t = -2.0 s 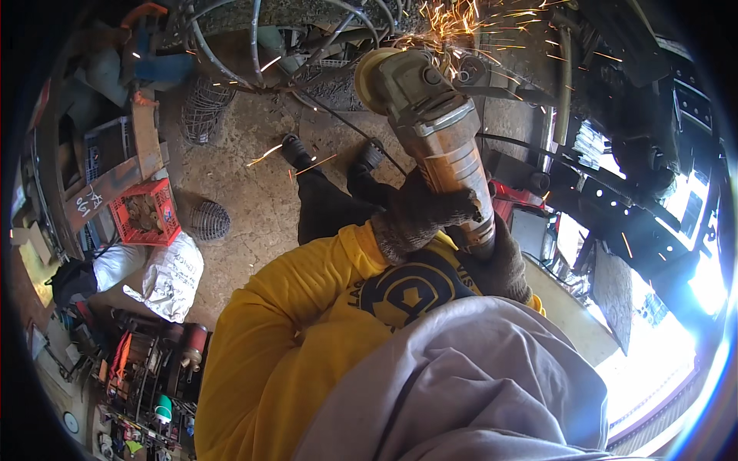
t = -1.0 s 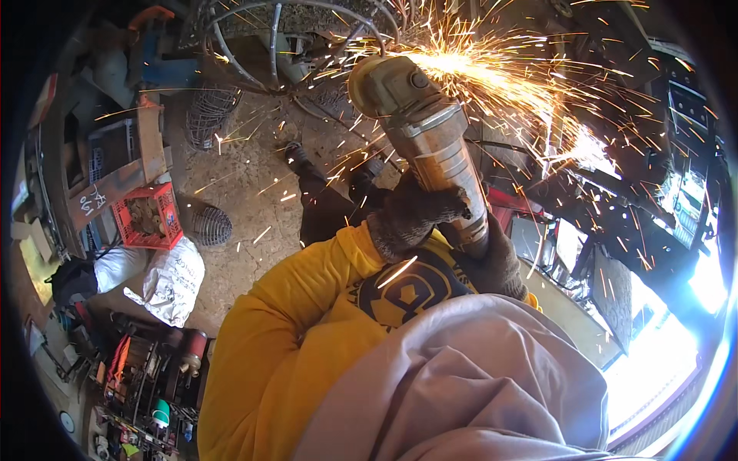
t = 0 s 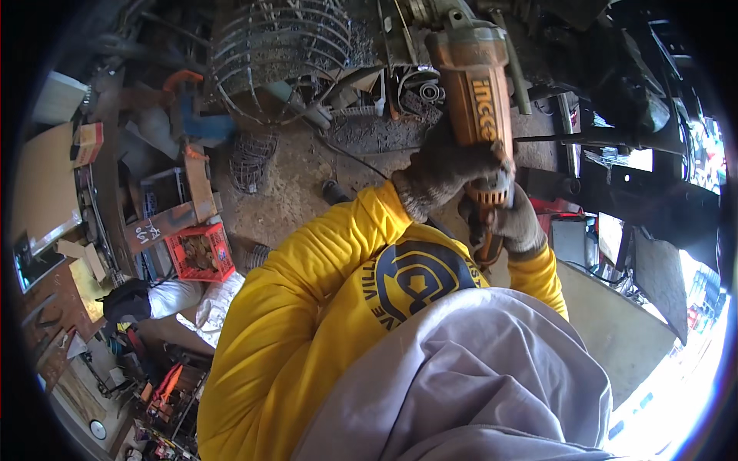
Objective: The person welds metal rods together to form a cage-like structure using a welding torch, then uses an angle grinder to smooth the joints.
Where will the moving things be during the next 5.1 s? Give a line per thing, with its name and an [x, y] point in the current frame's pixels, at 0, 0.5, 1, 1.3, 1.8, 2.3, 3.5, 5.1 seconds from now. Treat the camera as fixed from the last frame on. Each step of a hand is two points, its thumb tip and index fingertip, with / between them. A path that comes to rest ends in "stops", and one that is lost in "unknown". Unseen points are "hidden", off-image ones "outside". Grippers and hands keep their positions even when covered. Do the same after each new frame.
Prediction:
orange angle grinder: [474, 98] [477, 47] [474, 8] [464, 13] [453, 19] outside stops
left hand: [503, 152]/[496, 116] [477, 119]/[470, 98] [316, 238]/[308, 228] [311, 254]/[303, 246] [289, 234]/[290, 231] [252, 189]/[252, 189] outside outside
right hand: [482, 214]/[469, 185] [461, 169]/[462, 158] [470, 85]/[468, 83] [459, 85]/[457, 86] [463, 88]/[456, 88] [467, 102]/[497, 93] [383, 284]/[395, 286] [386, 260]/[397, 260]

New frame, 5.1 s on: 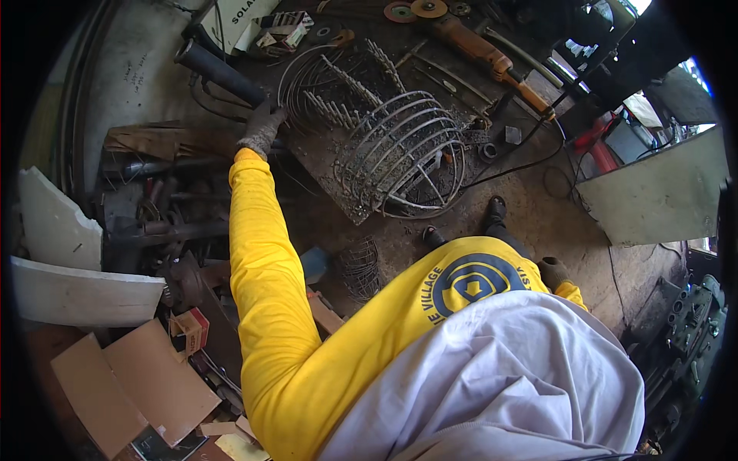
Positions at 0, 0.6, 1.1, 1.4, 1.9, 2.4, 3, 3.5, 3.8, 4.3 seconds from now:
left hand: [287, 109]/[280, 102] [293, 113]/[288, 108] [306, 127]/[304, 124] [307, 127]/[303, 124] [300, 127]/[295, 122] [294, 124]/[293, 123] [291, 125]/[292, 124] [298, 139]/[300, 139] [297, 146]/[298, 145] [291, 92]/[284, 89]

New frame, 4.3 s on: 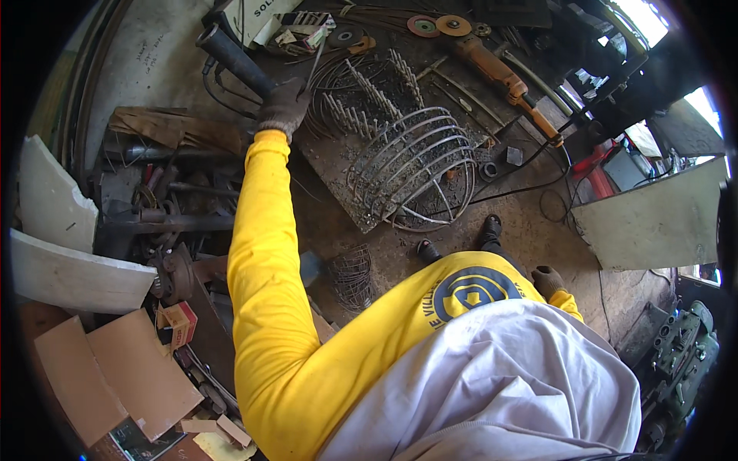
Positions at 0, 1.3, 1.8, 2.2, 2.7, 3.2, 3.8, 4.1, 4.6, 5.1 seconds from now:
curved metal rod: [316, 60] [304, 23] [294, 28] [283, 52] [328, 80] [309, 90] [327, 99] [292, 73] [322, 73] [289, 53]
left hand: [309, 91]/[303, 88] [290, 74]/[293, 69] [286, 92]/[290, 81] [277, 101]/[283, 92] [306, 123]/[302, 123] [304, 132]/[302, 127] [316, 131]/[310, 132] [293, 109]/[289, 111] [313, 107]/[314, 109] [278, 105]/[284, 102]

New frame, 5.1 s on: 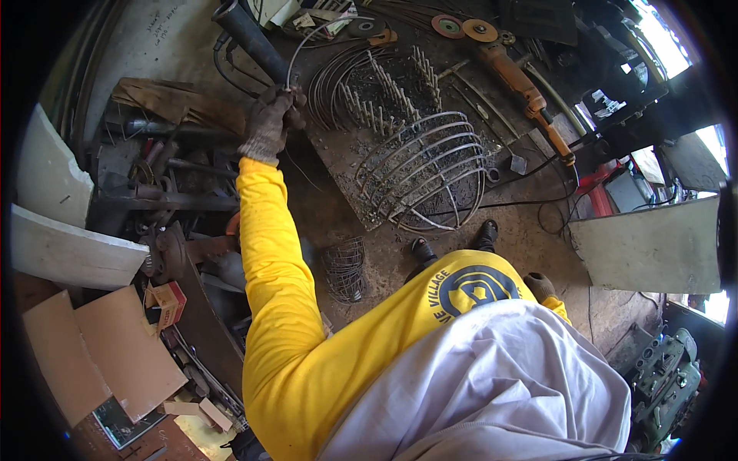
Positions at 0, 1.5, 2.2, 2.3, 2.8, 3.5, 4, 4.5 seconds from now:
curved metal rod: [306, 39] [430, 188] [434, 185] [435, 183] [435, 186] [431, 185] [364, 73] [314, 69]
left hand: [290, 92]/[296, 89] [388, 239]/[382, 229] [394, 238]/[389, 234] [393, 237]/[388, 233] [389, 234]/[382, 227] [388, 238]/[378, 234] [310, 182]/[314, 182] [285, 135]/[288, 137]
right hand: [526, 277]/[529, 274] [482, 185]/[478, 176] [485, 185]/[482, 176] [484, 186]/[483, 177] [490, 200]/[487, 170] [480, 191]/[476, 180] [497, 163]/[490, 141] [523, 212]/[519, 205]

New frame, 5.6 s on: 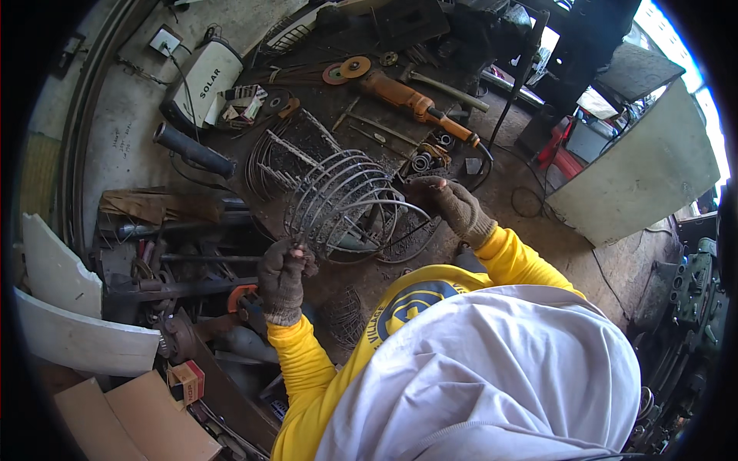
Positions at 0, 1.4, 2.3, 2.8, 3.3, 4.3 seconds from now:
curved metal rod: [371, 202] [437, 199] [381, 135] [399, 134] [420, 137] [417, 141]
left hand: [297, 251]/[298, 248] [411, 239]/[400, 235] [258, 236]/[256, 229] [269, 171]/[262, 164] [259, 163]/[255, 159] [265, 157]/[263, 156]
right hand: [434, 184]/[412, 186] [479, 199]/[472, 201] [438, 177]/[430, 184] [445, 187]/[437, 189] [462, 196]/[454, 197] [461, 197]/[452, 198]

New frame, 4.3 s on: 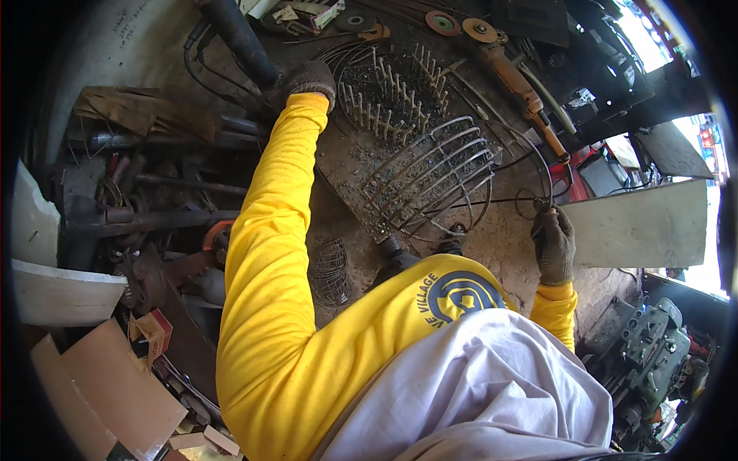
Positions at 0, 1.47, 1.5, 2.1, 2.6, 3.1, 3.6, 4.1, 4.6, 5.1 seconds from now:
curved metal rod: [525, 138] [555, 100] [555, 104] [567, 145] [556, 168] [565, 182] [564, 211] [575, 223] [557, 210] [539, 202]
curved metal rod: hidden [484, 58] [501, 70] [560, 136] [587, 154] [584, 177] [568, 195] [586, 205] [586, 203] [544, 196]
left hand: [322, 78]/[316, 76] [467, 120]/[476, 106] [491, 131]/[497, 120] [561, 165]/[559, 156] [588, 182]/[577, 155] [579, 167]/[592, 158] [574, 161]/[581, 173] [587, 186]/[608, 193] [582, 184]/[600, 168] [538, 152]/[553, 143]
right hand: [549, 209]/[537, 205] [553, 163]/[536, 154] [550, 163]/[532, 154] [568, 190]/[551, 183] [566, 228]/[569, 209] [553, 230]/[558, 213] [577, 232]/[567, 192] [572, 227]/[563, 207] [562, 220]/[556, 209] [558, 220]/[561, 208]

